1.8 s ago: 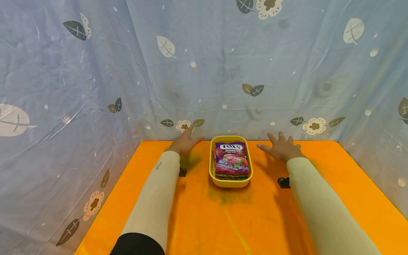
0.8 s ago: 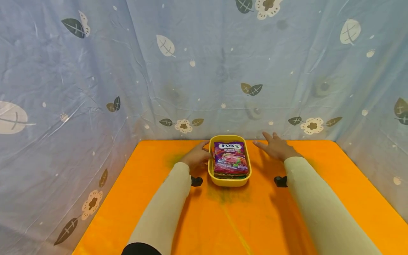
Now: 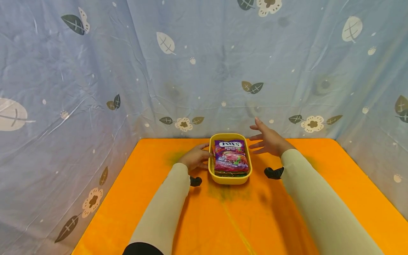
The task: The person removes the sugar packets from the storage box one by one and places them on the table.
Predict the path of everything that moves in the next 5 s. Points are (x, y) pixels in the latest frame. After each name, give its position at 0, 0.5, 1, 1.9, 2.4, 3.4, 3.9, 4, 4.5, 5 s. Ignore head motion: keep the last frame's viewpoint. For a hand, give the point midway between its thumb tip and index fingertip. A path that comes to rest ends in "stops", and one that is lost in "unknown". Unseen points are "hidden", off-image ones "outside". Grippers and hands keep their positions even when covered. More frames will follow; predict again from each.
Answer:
purple Fox's Berries candy packet: (231, 156) (231, 156) (231, 156) (227, 158) (227, 158) (233, 147) (245, 140) (248, 139) (262, 140) (266, 146)
right hand: (253, 122) (247, 129) (239, 134) (230, 140) (231, 148) (240, 137) (253, 130) (256, 129) (271, 130) (277, 137)

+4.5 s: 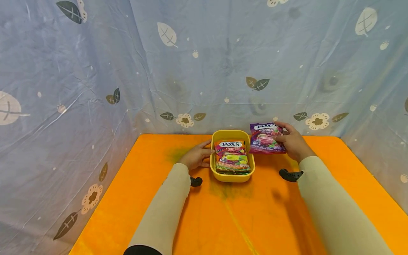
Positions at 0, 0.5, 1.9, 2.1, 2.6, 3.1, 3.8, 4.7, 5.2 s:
purple Fox's Berries candy packet: (267, 138) (271, 144) (272, 152) stops
right hand: (276, 128) (281, 135) (288, 148) (291, 148) (288, 139) (267, 136) (250, 132) (240, 137) (237, 140)

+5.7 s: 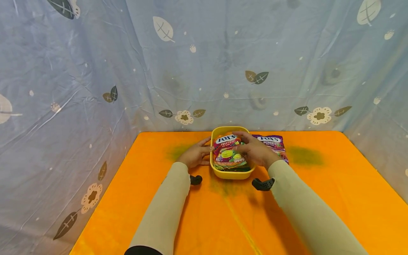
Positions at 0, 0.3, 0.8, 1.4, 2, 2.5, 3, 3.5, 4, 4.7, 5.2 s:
red and orange Fox's Fruits candy packet: (229, 151) (229, 151) (228, 152) (229, 151) (231, 147) (241, 140) (255, 135) (271, 134) (289, 138) (304, 147) (306, 150)
right hand: (235, 140) (235, 141) (233, 143) (235, 142) (238, 138) (249, 132) (264, 126) (281, 126) (298, 130) (314, 137) (316, 140)

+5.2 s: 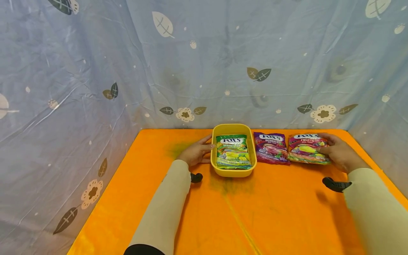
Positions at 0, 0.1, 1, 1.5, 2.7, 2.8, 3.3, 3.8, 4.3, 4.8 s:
right hand: (320, 139) (322, 140) (335, 141) (327, 136) (260, 125) (255, 126) (243, 129) (234, 139) (238, 138) (239, 138)

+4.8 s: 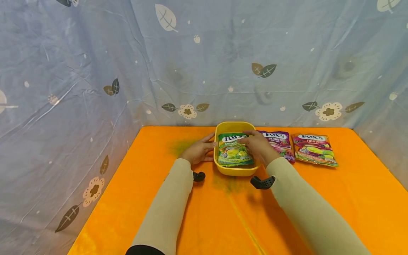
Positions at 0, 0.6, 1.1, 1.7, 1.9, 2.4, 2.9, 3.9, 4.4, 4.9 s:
green Fox's Spring Tea candy packet: (235, 149) (234, 148) (234, 147) (234, 146) (234, 145) (236, 141) (247, 134) (285, 145) (288, 166) (284, 181)
right hand: (242, 136) (238, 136) (237, 136) (238, 135) (239, 134) (243, 130) (257, 123) (296, 133) (297, 153) (291, 167)

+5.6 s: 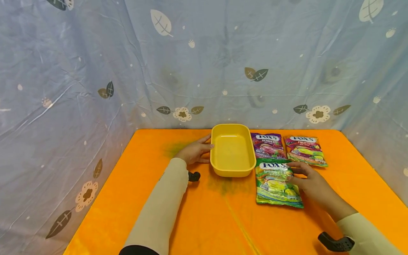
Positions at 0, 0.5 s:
right hand: (288, 171) (292, 155)

